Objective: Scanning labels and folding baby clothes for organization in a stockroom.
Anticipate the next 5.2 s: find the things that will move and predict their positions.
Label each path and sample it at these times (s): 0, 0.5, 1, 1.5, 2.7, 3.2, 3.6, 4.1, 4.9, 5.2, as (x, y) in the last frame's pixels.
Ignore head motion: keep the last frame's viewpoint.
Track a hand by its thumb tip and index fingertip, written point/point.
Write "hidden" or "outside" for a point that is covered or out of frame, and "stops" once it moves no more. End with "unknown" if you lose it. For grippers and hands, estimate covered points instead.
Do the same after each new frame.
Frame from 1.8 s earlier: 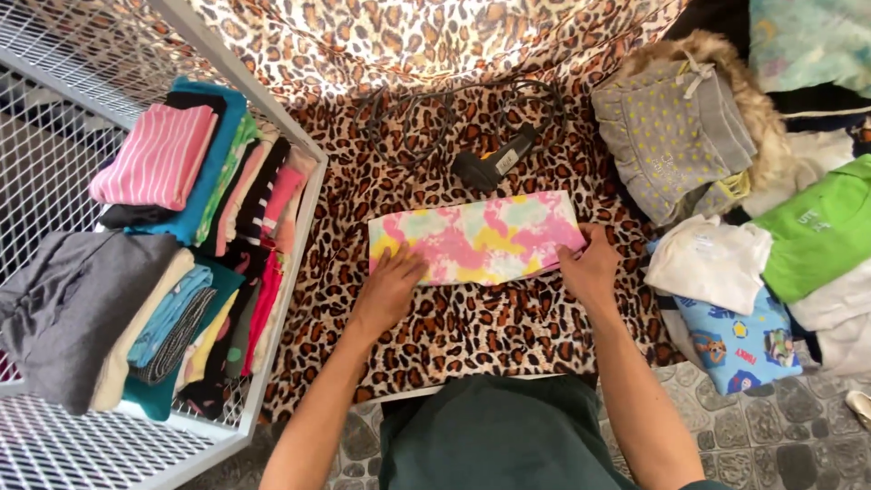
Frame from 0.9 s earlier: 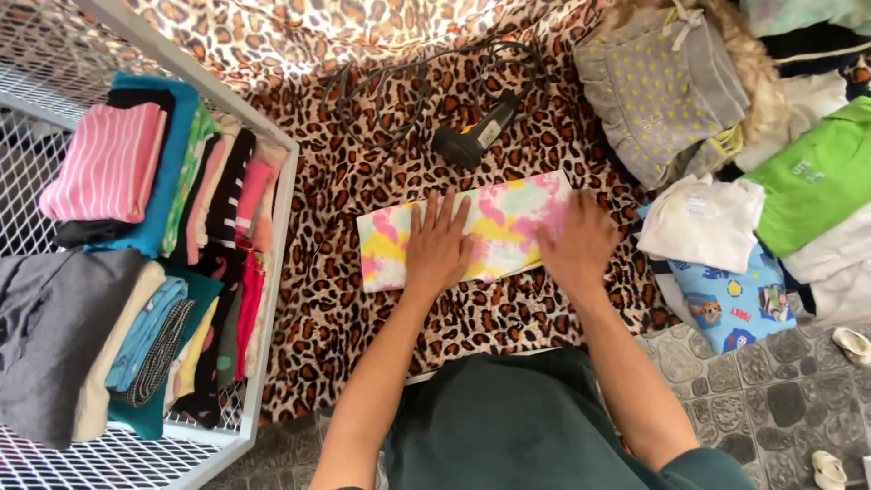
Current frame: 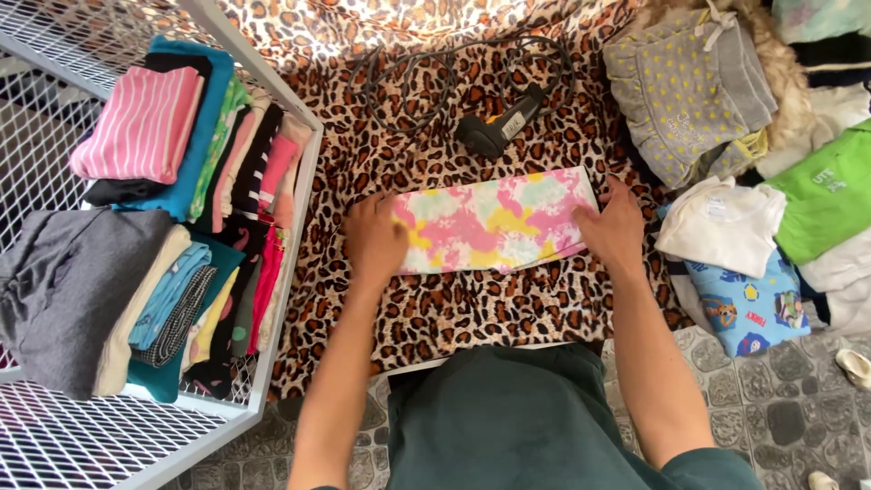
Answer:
pink and yellow tie-dye baby pants: (483, 223) (489, 208) (485, 204) (483, 200) (486, 243) (490, 250) (493, 246) (485, 246) (463, 254) (457, 264)
left hand: (399, 227)/(392, 197) (394, 207)/(389, 196) (395, 194)/(386, 168) (389, 191)/(388, 179) (411, 306)/(390, 248) (428, 208)/(432, 204) (418, 204)/(420, 183) (419, 194)/(436, 167) (427, 228)/(428, 207) (443, 218)/(440, 189)
right hand: (578, 211)/(613, 178) (575, 191)/(580, 184) (572, 192)/(590, 173) (569, 166)/(566, 153) (592, 267)/(618, 245) (551, 201)/(548, 188) (565, 182)/(584, 148) (564, 189)/(585, 185) (465, 245)/(474, 209) (451, 240)/(462, 196)

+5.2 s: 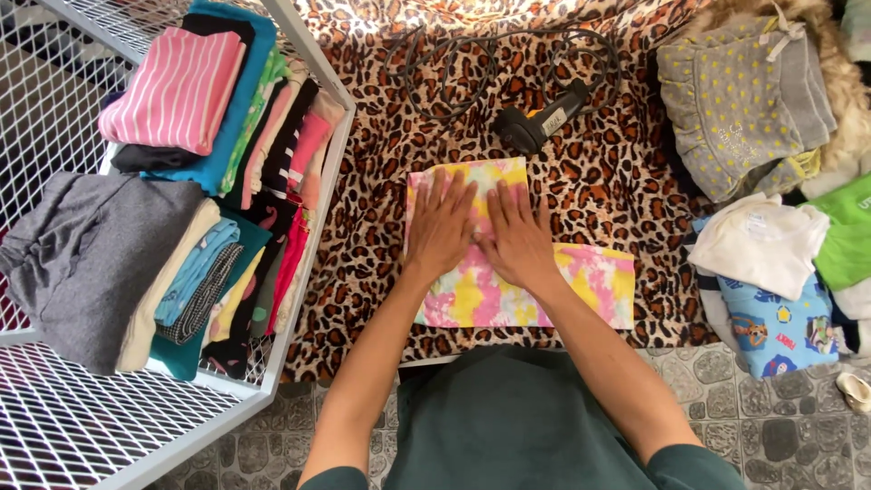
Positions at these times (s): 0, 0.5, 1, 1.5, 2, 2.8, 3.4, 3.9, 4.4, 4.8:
pink and yellow tie-dye baby pants: (482, 259) (492, 257) (490, 258) (470, 245) (474, 243) (477, 238) (475, 241) stops
left hand: (472, 210)/(472, 180) (528, 297)/(521, 212) (541, 275)/(534, 236) (452, 291)/(445, 257) (460, 313)/(438, 252) (455, 284)/(447, 263) (542, 269)/(537, 254) (545, 243)/(539, 228) (483, 316)/(472, 263) (469, 335)/(470, 321)
right hand: (477, 233)/(492, 188) (592, 270)/(623, 230) (596, 276)/(622, 245) (505, 290)/(516, 255) (528, 264)/(555, 228) (525, 274)/(548, 267) (527, 328)/(535, 313) (527, 334)/(534, 315) (498, 327)/(514, 263) (498, 325)/(507, 258)

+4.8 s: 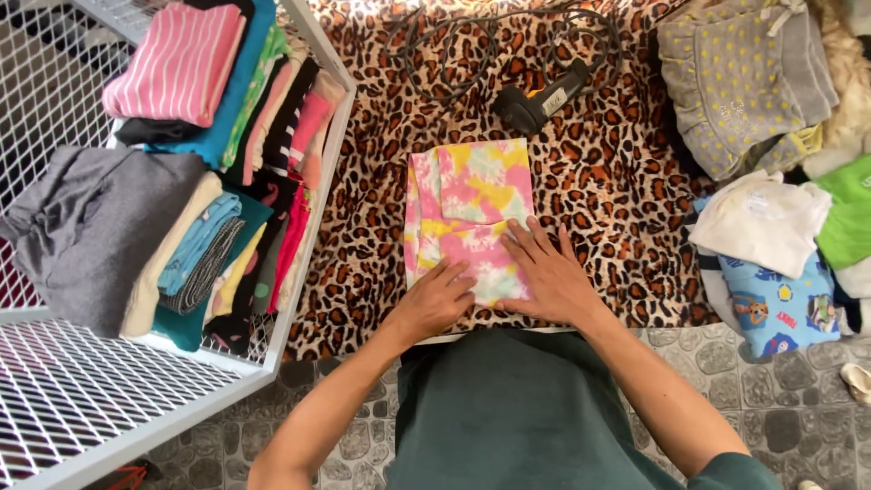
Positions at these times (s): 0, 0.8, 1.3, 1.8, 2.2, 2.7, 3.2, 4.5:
pink and yellow tie-dye baby pants: (471, 222) (480, 169) (477, 168) (542, 165) (529, 190) (523, 198) (519, 207) (521, 194)
left hand: (468, 312)/(469, 297) (467, 140)/(458, 114) (436, 190)/(417, 168) (489, 124)/(458, 66) (510, 242)/(489, 192) (495, 256)/(497, 235) (511, 277)/(514, 268) (476, 254)/(479, 247)
right hand: (497, 302)/(507, 235) (520, 159)/(524, 153) (523, 185)/(538, 169) (558, 230)/(588, 204) (558, 234)/(588, 210) (550, 233)/(563, 220) (552, 181)/(569, 159) (560, 249)/(556, 245)

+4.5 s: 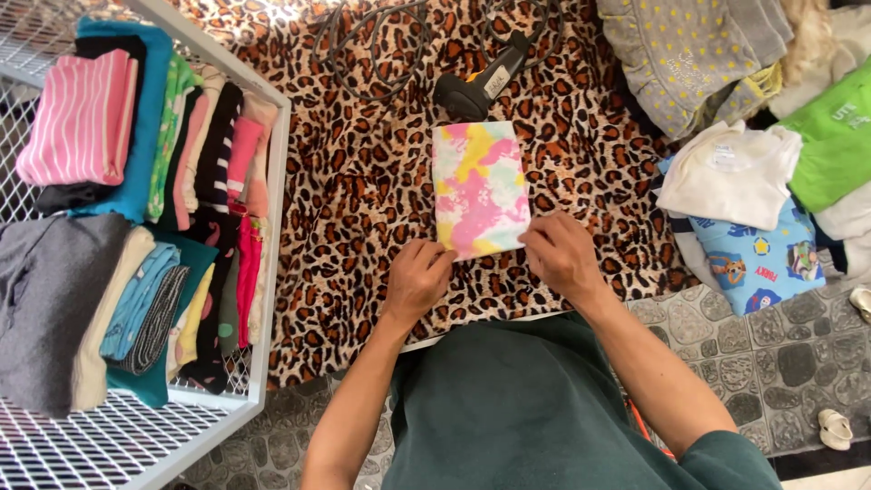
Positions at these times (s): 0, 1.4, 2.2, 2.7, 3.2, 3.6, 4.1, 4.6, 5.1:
pink and yellow tie-dye baby pants: (480, 189) (480, 196) (467, 202) (473, 204) (473, 204) (474, 203) (489, 199) (521, 199) (510, 198)
left hand: (448, 258)/(449, 250) (449, 158)/(422, 134) (426, 256)/(417, 229) (455, 232)/(458, 201) (471, 230)/(454, 186) (438, 231)/(398, 206) (454, 227)/(417, 167) (476, 181)/(467, 133) (462, 213)/(450, 208)
right hand: (530, 236)/(525, 234) (502, 240)/(531, 222) (522, 218)/(532, 181) (488, 227)/(499, 186) (463, 237)/(486, 173) (452, 247)/(475, 188) (454, 246)/(477, 189) (541, 216)/(583, 181) (543, 201)/(561, 160)

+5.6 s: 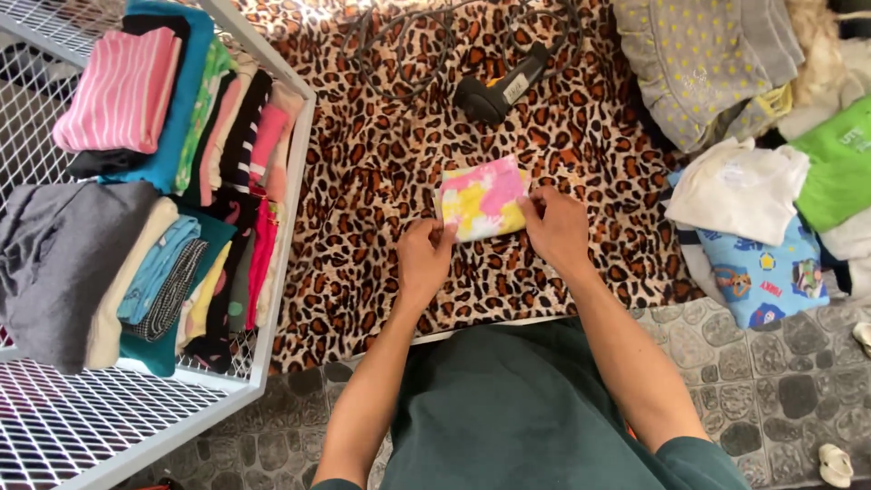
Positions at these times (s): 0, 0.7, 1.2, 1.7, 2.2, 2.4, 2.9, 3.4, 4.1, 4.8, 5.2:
pink and yellow tie-dye baby pants: (483, 199) (485, 199) (487, 197) (481, 198) (455, 199) (293, 124) (129, 91) (82, 47) stops
white baby shirt: (738, 189) (738, 189) (738, 189) (738, 189) (738, 189) (738, 189) (738, 189) (738, 189) (746, 172) (496, 103) (466, 172)
left hand: (454, 229)/(446, 238) (460, 180)/(454, 177) (485, 215)/(480, 178) (476, 234)/(475, 203) (414, 220)/(431, 198) (277, 189)/(275, 154) (195, 137)/(130, 109) (355, 100)/(334, 76) (647, 192)/(665, 184) (419, 176)/(429, 166) (432, 211)/(427, 194)
right hand: (519, 207)/(533, 204) (509, 174)/(518, 174) (489, 200)/(498, 163) (490, 224)/(499, 169) (489, 185)/(451, 175) (339, 114)/(301, 108) (207, 82)/(144, 57) (431, 147)/(422, 111) (696, 238)/(729, 205) (558, 157)/(535, 142) (513, 192)/(515, 174)

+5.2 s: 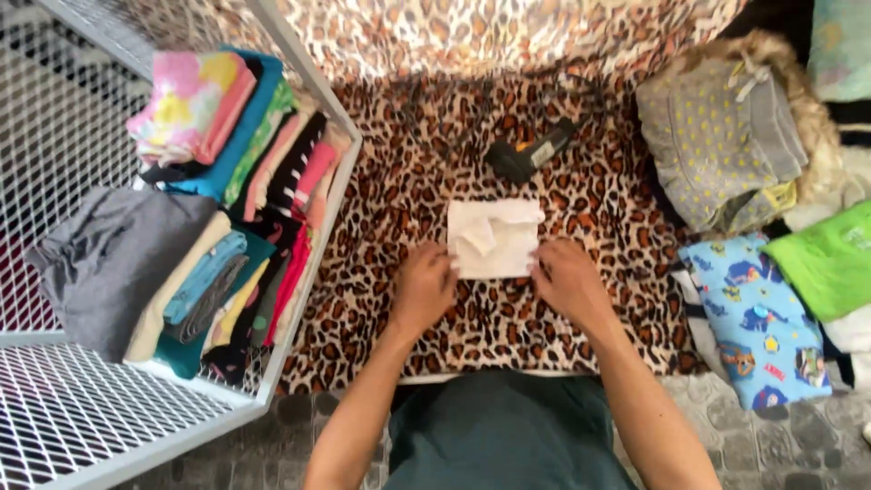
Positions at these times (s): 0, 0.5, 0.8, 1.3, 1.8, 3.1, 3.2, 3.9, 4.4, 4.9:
white baby shirt: (494, 238) (489, 234) (453, 228) stops
folded gray pants: (120, 265) (120, 265) (120, 265) (119, 268) (132, 269) (125, 257) (128, 258) (111, 257) (99, 255) (107, 253)
left hand: (455, 266)/(452, 250) (476, 248)/(460, 214) (337, 237)/(316, 215) (208, 286)/(139, 275) (186, 287)/(142, 287) (176, 317)/(155, 295) (178, 315)/(156, 293) (178, 288)/(146, 287) (158, 305)/(143, 291) (189, 297)/(143, 271)
right hand: (534, 259)/(536, 243) (504, 255)/(516, 219) (367, 216)/(349, 179) (212, 276)/(140, 263) (171, 260)/(168, 248) (212, 217)/(170, 228) (212, 215)/(167, 228) (187, 236)/(152, 228) (200, 268)/(151, 237) (210, 258)/(155, 236)

